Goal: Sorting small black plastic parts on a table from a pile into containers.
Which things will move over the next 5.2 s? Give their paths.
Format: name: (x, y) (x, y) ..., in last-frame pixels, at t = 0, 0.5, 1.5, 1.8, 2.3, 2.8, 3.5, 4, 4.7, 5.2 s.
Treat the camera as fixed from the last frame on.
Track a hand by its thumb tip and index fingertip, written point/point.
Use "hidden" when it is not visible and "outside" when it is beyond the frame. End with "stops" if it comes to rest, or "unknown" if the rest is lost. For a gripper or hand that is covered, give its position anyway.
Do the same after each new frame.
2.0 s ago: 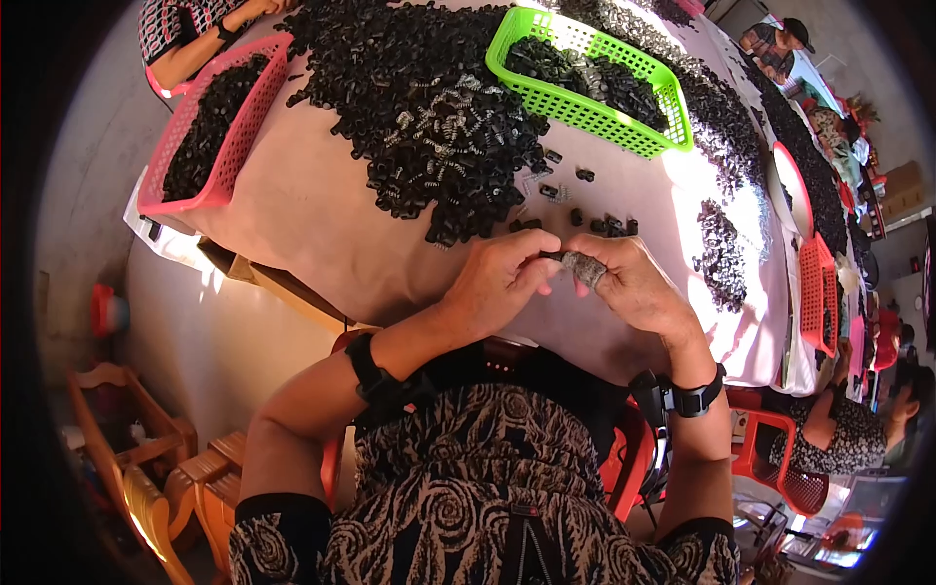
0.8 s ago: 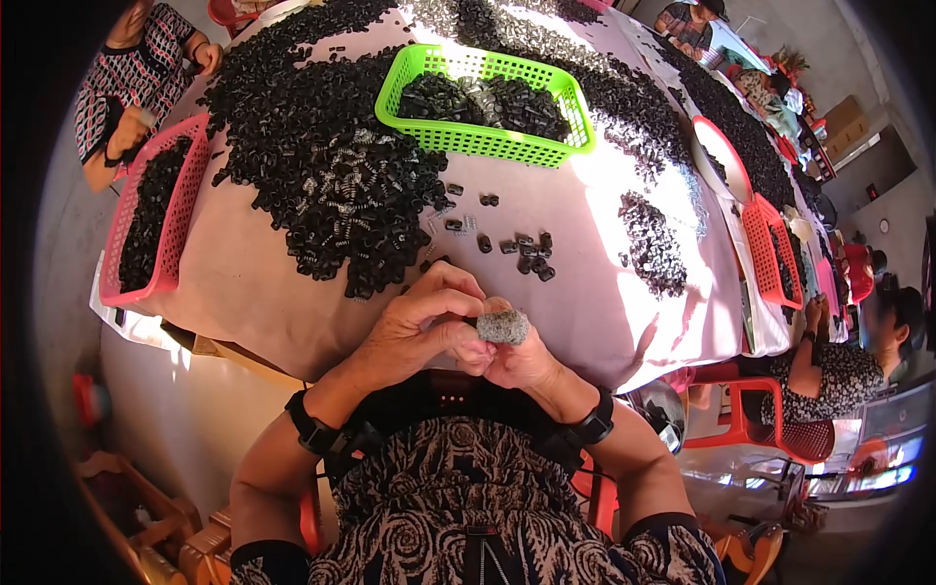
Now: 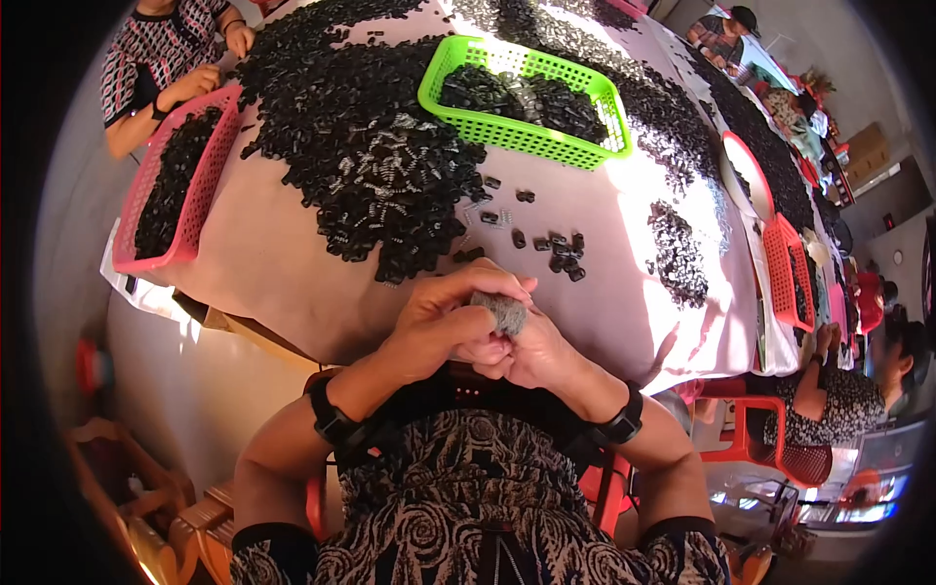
small black plastic clip: hidden (477, 253) (474, 254) (476, 254) (506, 292) (478, 256) stops
left hand: (483, 323)/(524, 294) (433, 245)/(467, 242) (461, 250)/(472, 248) (469, 260)/(479, 248) (500, 300)/(515, 280) (479, 268)/(488, 252) stops
right hand: (476, 310)/(490, 346) (597, 90)/(584, 138) (540, 248)/(523, 231) (538, 259)/(526, 238) (519, 292)/(505, 274) (566, 208)/(556, 202) (547, 216)/(538, 200) (527, 222)/(514, 209) (507, 264)/(498, 246) (501, 285)/(491, 256)

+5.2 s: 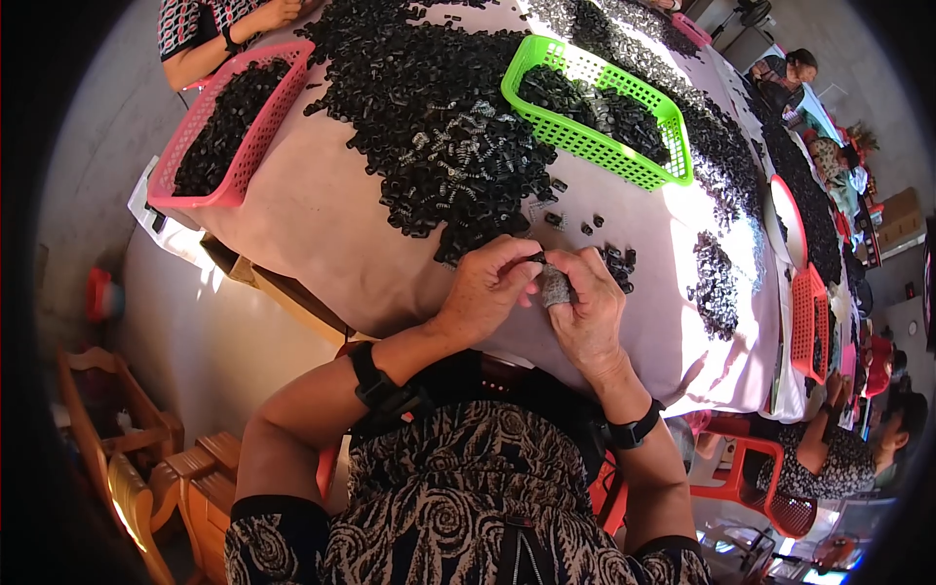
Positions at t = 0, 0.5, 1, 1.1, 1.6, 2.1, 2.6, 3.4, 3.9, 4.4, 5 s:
small black plastic clip: (535, 257) (528, 240) (500, 214) (499, 215) (506, 220) (512, 224) (536, 251) (547, 265) (547, 274) (553, 285) (558, 286)
left hand: (534, 269)/(542, 255) (522, 250)/(532, 234) (498, 224)/(504, 206) (497, 224)/(502, 205) (502, 230)/(509, 214) (509, 236)/(515, 223) (532, 261)/(543, 248) (543, 274)/(552, 262) (542, 284)/(550, 269) (544, 292)/(554, 278) (537, 291)/(556, 278)
right hand: (557, 286)/(553, 256) (608, 260)/(607, 249) (545, 272)/(532, 245) (537, 271)/(520, 247) (584, 264)/(569, 238) (578, 266)/(563, 240) (573, 271)/(567, 252) (581, 284)/(568, 253) (575, 299)/(568, 273) (578, 307)/(573, 286) (581, 301)/(569, 284)

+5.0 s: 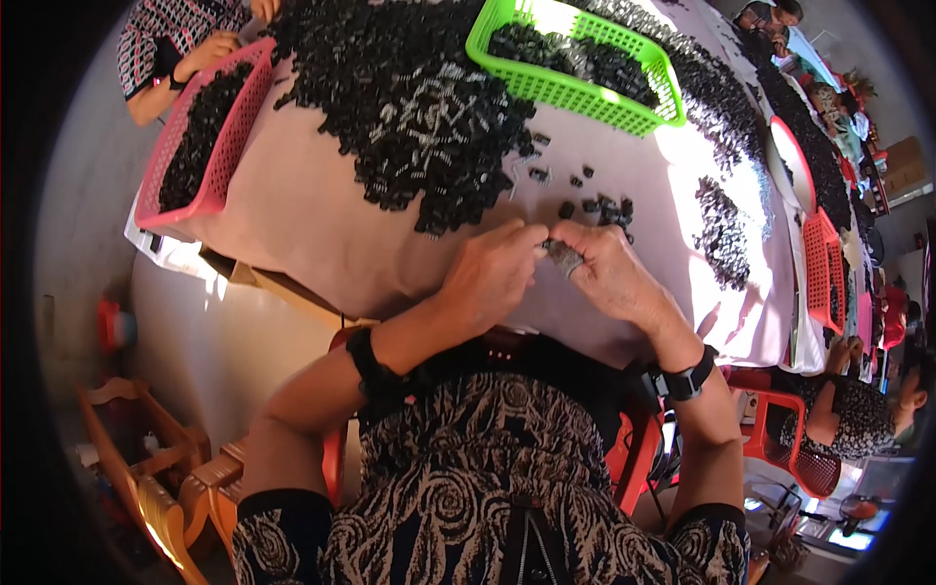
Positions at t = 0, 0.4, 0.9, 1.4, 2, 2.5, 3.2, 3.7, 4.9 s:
small black plastic clip: (548, 244) (549, 258) (553, 275) hidden hidden hidden hidden hidden hidden
left hand: (526, 253)/(544, 236) (541, 264)/(554, 253) (549, 287)/(565, 269) (546, 286)/(564, 232) (436, 169)/(460, 158) (442, 171)/(467, 163) (477, 189)/(494, 185) (521, 218)/(528, 190) (510, 214)/(523, 202)
right hand: (576, 258)/(561, 241) (573, 265)/(567, 269) (559, 281)/(543, 294) (573, 256)/(577, 284) (571, 141)/(578, 159) (520, 258)/(505, 237) (551, 186)/(536, 164) (547, 208)/(531, 186) (593, 202)/(591, 180)

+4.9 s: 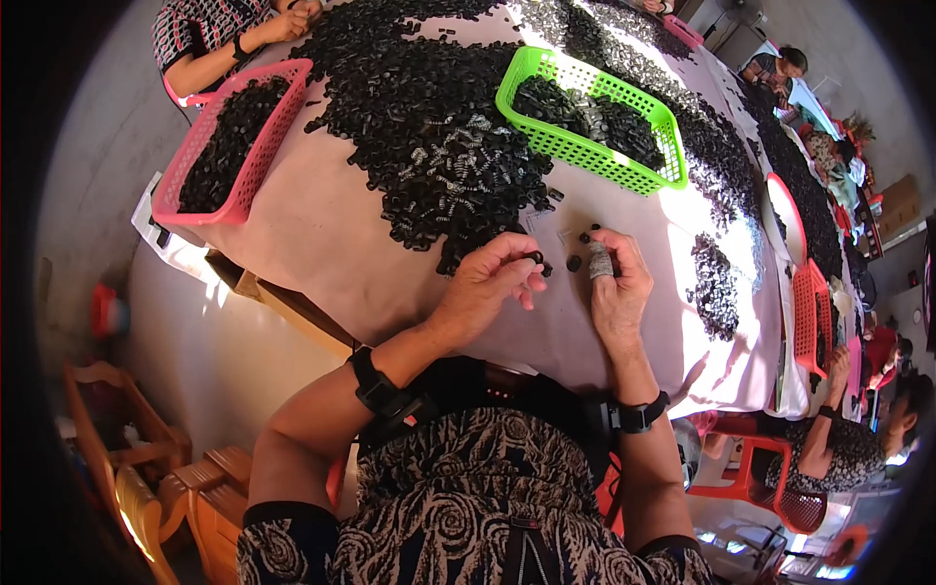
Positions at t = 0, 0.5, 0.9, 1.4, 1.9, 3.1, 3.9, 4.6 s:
left hand: (526, 262)/(539, 252) (527, 262)/(538, 254) (529, 261)/(540, 254) (532, 264)/(544, 255) (531, 263)/(542, 255) (520, 258)/(530, 247) (533, 270)/(542, 261) (534, 280)/(544, 268)
right hand: (601, 257)/(601, 236) (571, 248)/(559, 231) (568, 248)/(559, 229) (557, 255)/(552, 241) (555, 271)/(551, 250) (569, 289)/(550, 262) (567, 275)/(564, 260) (574, 285)/(560, 264)

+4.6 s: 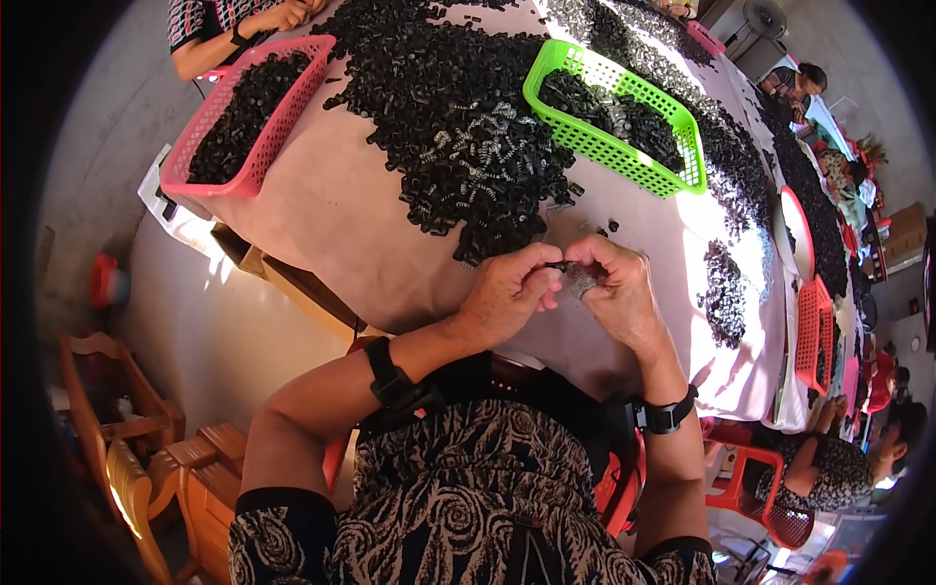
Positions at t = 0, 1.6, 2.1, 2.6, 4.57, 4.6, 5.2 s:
small black plastic clip: (557, 266) (572, 296) (567, 301) (573, 294) hidden hidden hidden
left hand: (549, 273)/(560, 262) (566, 302)/(578, 297) (562, 308)/(569, 307) (567, 301)/(580, 290) (552, 280)/(560, 266) (552, 278)/(560, 264) (551, 263)/(562, 256)
right hand: (589, 281)/(577, 259) (596, 310)/(586, 301) (580, 315)/(576, 310) (586, 307)/(579, 296) (611, 268)/(599, 247) (607, 271)/(599, 250) (596, 256)/(590, 231)

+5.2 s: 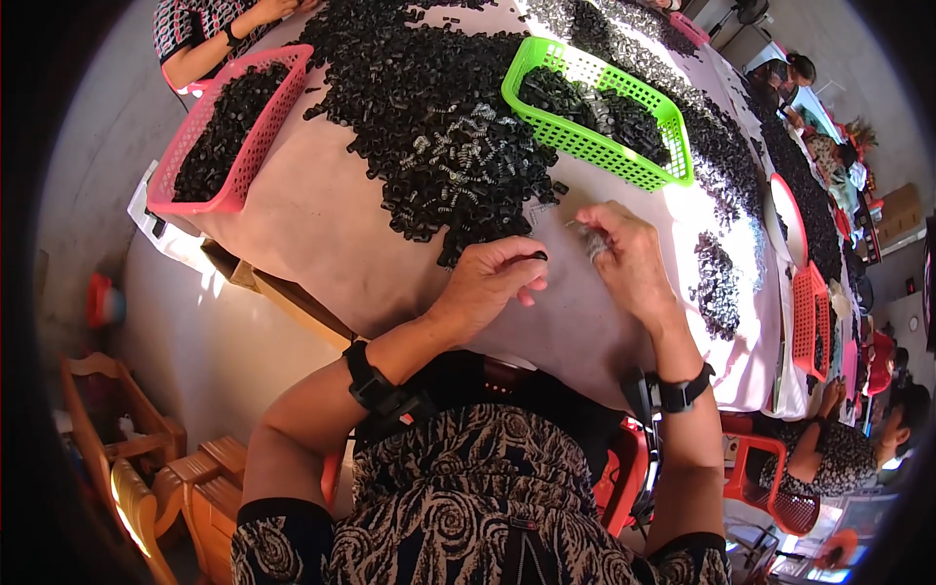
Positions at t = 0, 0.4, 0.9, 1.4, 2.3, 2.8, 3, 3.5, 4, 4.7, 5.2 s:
small black plastic clip: (537, 256) (539, 254) (543, 256) (543, 257) (544, 260) (544, 262) (545, 262) (545, 264) (546, 263) (547, 269) (554, 283)
left hand: (538, 265)/(548, 257) (536, 262)/(547, 252) (539, 267)/(548, 250) (537, 266)/(547, 250) (541, 270)/(550, 258) (542, 271)/(549, 260) (542, 271)/(550, 259) (543, 273)/(550, 264) (544, 273)/(550, 262) (546, 279)/(549, 269) (545, 289)/(555, 278)
right hand: (584, 255)/(576, 230) (578, 235)/(561, 219) (562, 248)/(559, 228) (563, 269)/(564, 242) (567, 288)/(562, 256) (630, 250)/(626, 235) (621, 250)/(613, 233) (597, 245)/(584, 227) (571, 264)/(561, 246) (581, 285)/(567, 258) (587, 294)/(574, 284)

